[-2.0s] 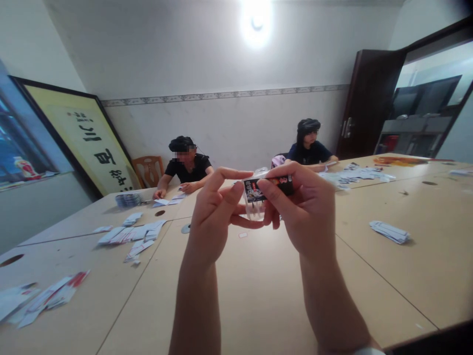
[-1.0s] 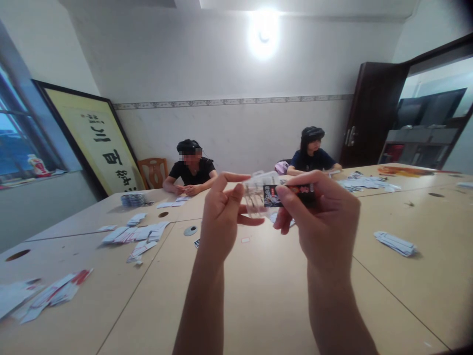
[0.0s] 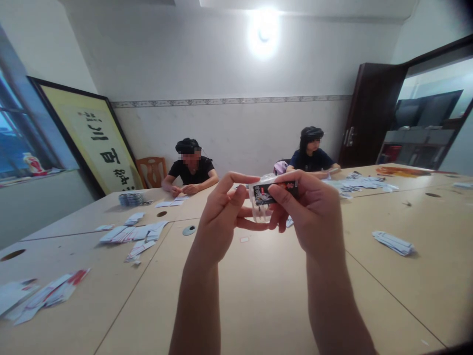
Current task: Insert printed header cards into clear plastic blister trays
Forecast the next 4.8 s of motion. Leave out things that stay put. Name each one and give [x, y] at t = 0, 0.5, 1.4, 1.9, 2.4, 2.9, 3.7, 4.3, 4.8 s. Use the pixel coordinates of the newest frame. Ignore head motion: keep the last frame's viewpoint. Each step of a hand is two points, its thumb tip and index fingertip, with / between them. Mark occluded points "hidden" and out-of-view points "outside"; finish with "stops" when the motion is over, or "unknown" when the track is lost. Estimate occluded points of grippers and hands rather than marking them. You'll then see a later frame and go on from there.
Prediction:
left hand: [253, 185]/[256, 185] [264, 189]/[261, 188] [263, 184]/[262, 187] [261, 184]/[261, 186] [259, 184]/[261, 185] [258, 186]/[259, 187] [256, 184]/[260, 188] [259, 186]/[262, 187] [261, 187]/[260, 188]

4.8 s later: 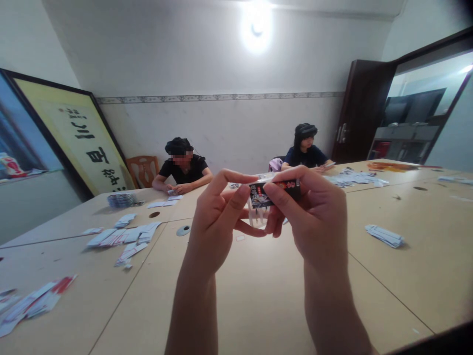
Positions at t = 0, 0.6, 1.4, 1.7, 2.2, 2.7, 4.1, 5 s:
black printed header card: [274, 193] [274, 193] [268, 189] [268, 189] [265, 189] [264, 190] stops
right hand: [265, 186]/[273, 192] [264, 187]/[272, 191] [277, 173]/[266, 188] [287, 169]/[264, 188] [275, 171]/[277, 205] [259, 189]/[275, 197] [280, 179]/[282, 197] [279, 179]/[283, 198]

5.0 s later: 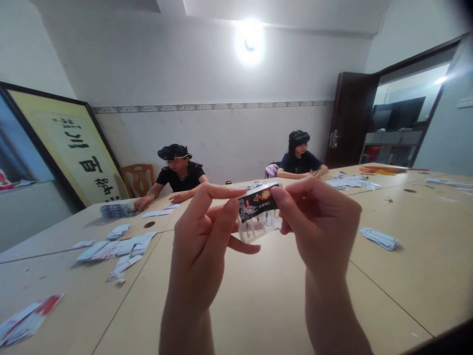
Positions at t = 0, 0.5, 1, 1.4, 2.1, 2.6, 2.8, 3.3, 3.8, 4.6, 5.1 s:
black printed header card: [259, 202] [258, 201] [257, 201] [258, 201] [257, 202] [257, 201] [256, 201] [251, 195] [258, 204] [247, 201] [182, 194]
clear plastic blister tray: [259, 214] [258, 213] [258, 212] [258, 213] [258, 213] [258, 213] [257, 212] [253, 206] [261, 214] [248, 211] [183, 201]
left hand: [245, 196]/[246, 199] [242, 194]/[243, 198] [243, 195]/[241, 198] [244, 198]/[245, 199] [243, 197]/[245, 201] [246, 197]/[244, 200] [245, 196]/[243, 199] [239, 188]/[236, 193] [252, 202]/[241, 199] [243, 215]/[234, 196] [180, 203]/[175, 192]
right hand: [275, 189]/[280, 207] [274, 189]/[280, 207] [275, 191]/[279, 207] [273, 189]/[279, 207] [271, 188]/[278, 206] [271, 191]/[277, 207] [270, 191]/[279, 208] [262, 191]/[279, 212] [279, 185]/[276, 207] [263, 208]/[260, 200] unknown

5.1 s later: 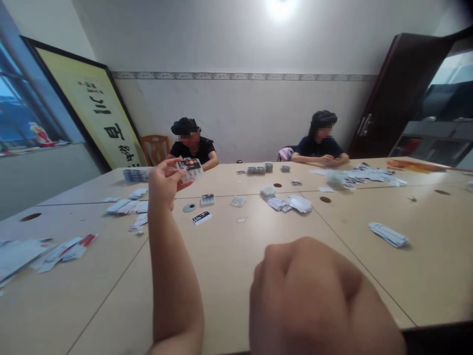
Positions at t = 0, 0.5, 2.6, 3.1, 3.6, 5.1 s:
black printed header card: [189, 165] [193, 194] [207, 196] stops
clear plastic blister tray: [189, 171] [193, 199] [207, 199] stops
black printed header card: [202, 217] [202, 217] hidden [203, 215] hidden [244, 216]
clear plastic blister tray: [237, 202] [237, 202] [237, 203] [237, 205] [237, 205] [235, 213]
left hand: [187, 173]/[182, 161] [190, 189]/[186, 191] unknown

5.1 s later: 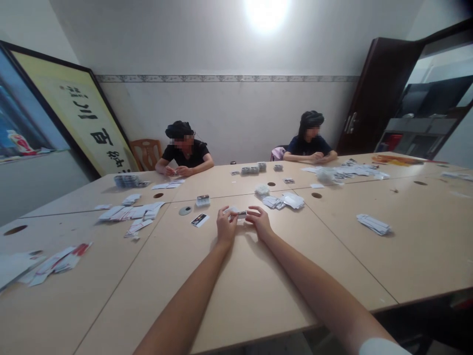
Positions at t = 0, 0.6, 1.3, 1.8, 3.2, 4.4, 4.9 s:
right hand: [246, 216]/[249, 208] [248, 215]/[251, 209] [246, 214]/[247, 215] [245, 215]/[246, 215] [243, 218]/[243, 219] stops

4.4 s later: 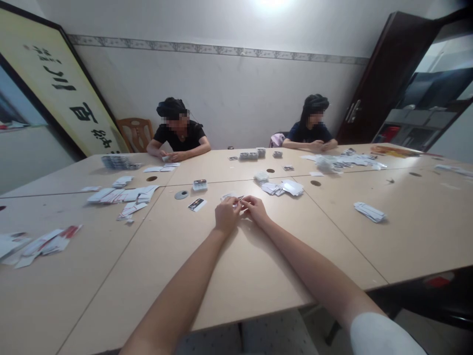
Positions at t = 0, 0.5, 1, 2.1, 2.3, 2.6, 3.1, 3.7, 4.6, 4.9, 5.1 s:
black printed header card: [239, 201] [238, 200] [238, 199] [242, 203] [240, 201] [243, 198] [247, 197] [248, 198] [241, 196] stops
left hand: [240, 202]/[240, 204] [238, 202]/[238, 204] [238, 201]/[238, 204] [241, 205]/[245, 199] [239, 206]/[244, 197] [242, 209]/[251, 199] [243, 205]/[247, 196] [241, 202]/[242, 204] stops
right hand: [241, 202]/[242, 203] [240, 201]/[242, 204] [240, 201]/[242, 203] [244, 199]/[243, 200] [244, 198]/[244, 199] [249, 197]/[249, 199] [252, 194]/[254, 196] [253, 192]/[253, 194] [244, 201]/[239, 200] stops

